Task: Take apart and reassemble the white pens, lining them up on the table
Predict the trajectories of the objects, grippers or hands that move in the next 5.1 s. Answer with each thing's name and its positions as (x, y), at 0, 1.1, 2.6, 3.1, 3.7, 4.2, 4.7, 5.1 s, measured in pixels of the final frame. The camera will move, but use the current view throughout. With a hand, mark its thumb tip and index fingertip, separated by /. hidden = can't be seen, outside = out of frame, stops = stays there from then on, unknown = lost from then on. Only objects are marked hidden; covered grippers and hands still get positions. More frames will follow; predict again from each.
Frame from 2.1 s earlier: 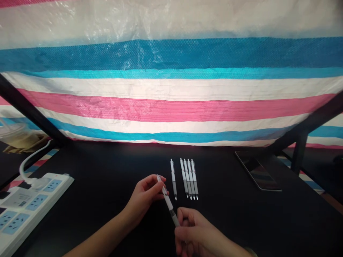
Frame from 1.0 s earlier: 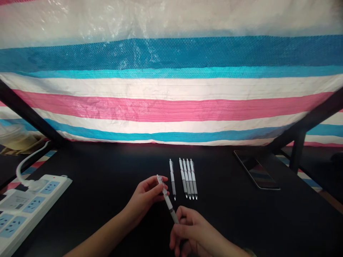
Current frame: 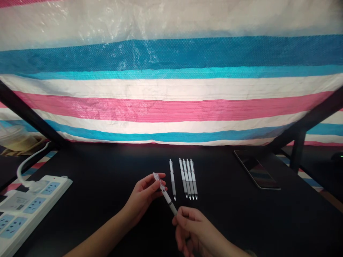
white pen with gray grip: (168, 200) (169, 199) (168, 204) (168, 205) (166, 202) (165, 201) (165, 189) (168, 180)
left hand: (161, 180)/(165, 175) (161, 179)/(164, 173) (166, 186)/(161, 172) (166, 186)/(163, 173) (165, 184)/(162, 171) (164, 183)/(160, 171) (163, 173)/(160, 159) (172, 169)/(168, 156)
right hand: (175, 210)/(174, 222) (177, 207)/(175, 227) (180, 202)/(163, 223) (181, 201)/(163, 223) (181, 200)/(163, 222) (182, 201)/(163, 222) (178, 221)/(168, 227) (177, 233)/(169, 233)

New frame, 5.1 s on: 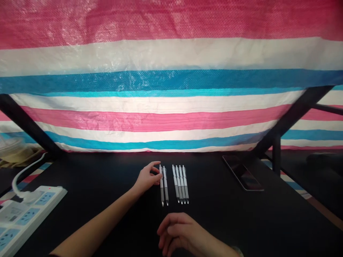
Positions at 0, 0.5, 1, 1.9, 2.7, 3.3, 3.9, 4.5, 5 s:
white pen with gray grip: (176, 184) (176, 184) (174, 192) (162, 202) (158, 207) (157, 208) (157, 207) (151, 201) (150, 199)
left hand: (165, 175)/(162, 162) (160, 198)/(164, 188) (155, 199)/(159, 194) (151, 187)/(154, 189) (149, 189)/(150, 192) (149, 189)/(149, 192) (147, 188)/(148, 192) (140, 182)/(141, 186) (137, 181)/(138, 184)
right hand: (168, 233)/(160, 235) (178, 206)/(169, 198) (172, 210)/(170, 215) (172, 210)/(171, 205) (168, 212)/(164, 229) (167, 215)/(166, 228) (169, 215)/(166, 228) (172, 227)/(173, 222) (172, 227)/(173, 223)

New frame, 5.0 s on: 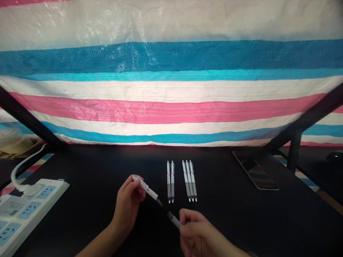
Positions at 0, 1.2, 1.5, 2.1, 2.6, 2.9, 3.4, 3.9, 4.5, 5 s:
white pen with gray grip: (156, 198) (165, 208) (164, 209) (164, 206) (163, 204) (163, 205) (163, 203) (165, 206) (165, 203) (164, 209)
left hand: (142, 178)/(143, 181) (152, 186)/(149, 193) (152, 188)/(150, 197) (151, 189)/(149, 196) (151, 188)/(149, 195) (150, 188)/(149, 195) (150, 187)/(149, 195) (152, 187)/(152, 195) (160, 186)/(159, 176) (163, 187)/(159, 176)
right hand: (182, 229)/(182, 224) (179, 230)/(181, 222) (176, 227)/(181, 223) (175, 213)/(175, 220) (178, 207)/(176, 225) (178, 208)/(175, 227) (173, 217)/(177, 227) (175, 214)/(177, 236) (178, 211)/(167, 216) (179, 212)/(166, 214)

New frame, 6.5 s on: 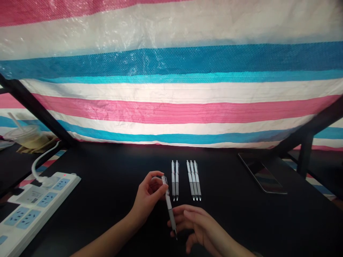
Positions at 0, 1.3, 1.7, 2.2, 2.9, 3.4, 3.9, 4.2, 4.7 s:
white pen with gray grip: (169, 205) (173, 182) stops
white pen with gray grip: (191, 181) (191, 181) (191, 181) (188, 188) (180, 201) (171, 201) stops
left hand: (168, 184)/(165, 175) (171, 187)/(168, 175) (164, 185)/(165, 181) (162, 186)/(163, 183) (165, 180)/(168, 181) (163, 179)/(163, 178) stops
right hand: (183, 211)/(171, 213) (188, 221)/(179, 216) (190, 203)/(183, 196) (187, 207)/(182, 208) (201, 216)/(205, 221) (181, 211)/(173, 226) (177, 218)/(175, 225) (181, 212)/(178, 224) (180, 216)/(179, 221)

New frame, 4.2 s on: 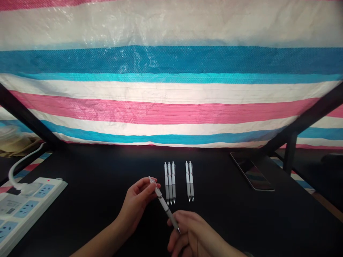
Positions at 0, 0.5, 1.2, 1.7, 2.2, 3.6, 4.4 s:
white pen with gray grip: (164, 205) (164, 204) (162, 204) (163, 202) (157, 194) (164, 201) (164, 204)
left hand: (156, 182)/(156, 180) (155, 181)/(156, 180) (154, 180)/(154, 179) (153, 179)/(153, 178) (144, 172)/(145, 172) (156, 182)/(154, 186) (157, 184)/(157, 186)
right hand: (174, 214)/(171, 227) (173, 219)/(172, 224) (172, 221)/(174, 228) (173, 228)/(179, 223) (175, 227)/(181, 221) (171, 222)/(180, 223) (173, 218)/(179, 228)

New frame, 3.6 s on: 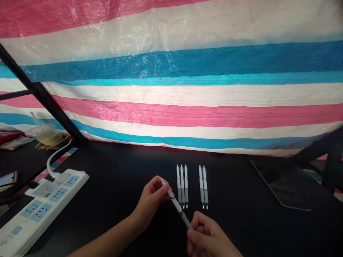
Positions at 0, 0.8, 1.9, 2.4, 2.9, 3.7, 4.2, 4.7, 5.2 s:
white pen with gray grip: (177, 205) (178, 208) (178, 202) (177, 203) (179, 205) (179, 206) (178, 206) (175, 213) (174, 213)
left hand: (170, 184)/(167, 188) (170, 186)/(170, 188) (165, 183)/(163, 191) (167, 183)/(165, 189) (167, 183)/(165, 189) (168, 185)/(167, 189) (175, 191)/(173, 177) (176, 192)/(172, 177) (175, 189)/(171, 179)
right hand: (185, 227)/(193, 230) (187, 224)/(192, 235) (197, 219)/(194, 215) (188, 218)/(192, 231) (187, 219)/(192, 232) (186, 223)/(195, 242) (184, 220)/(181, 236) (188, 228)/(175, 230) (189, 225)/(177, 229)

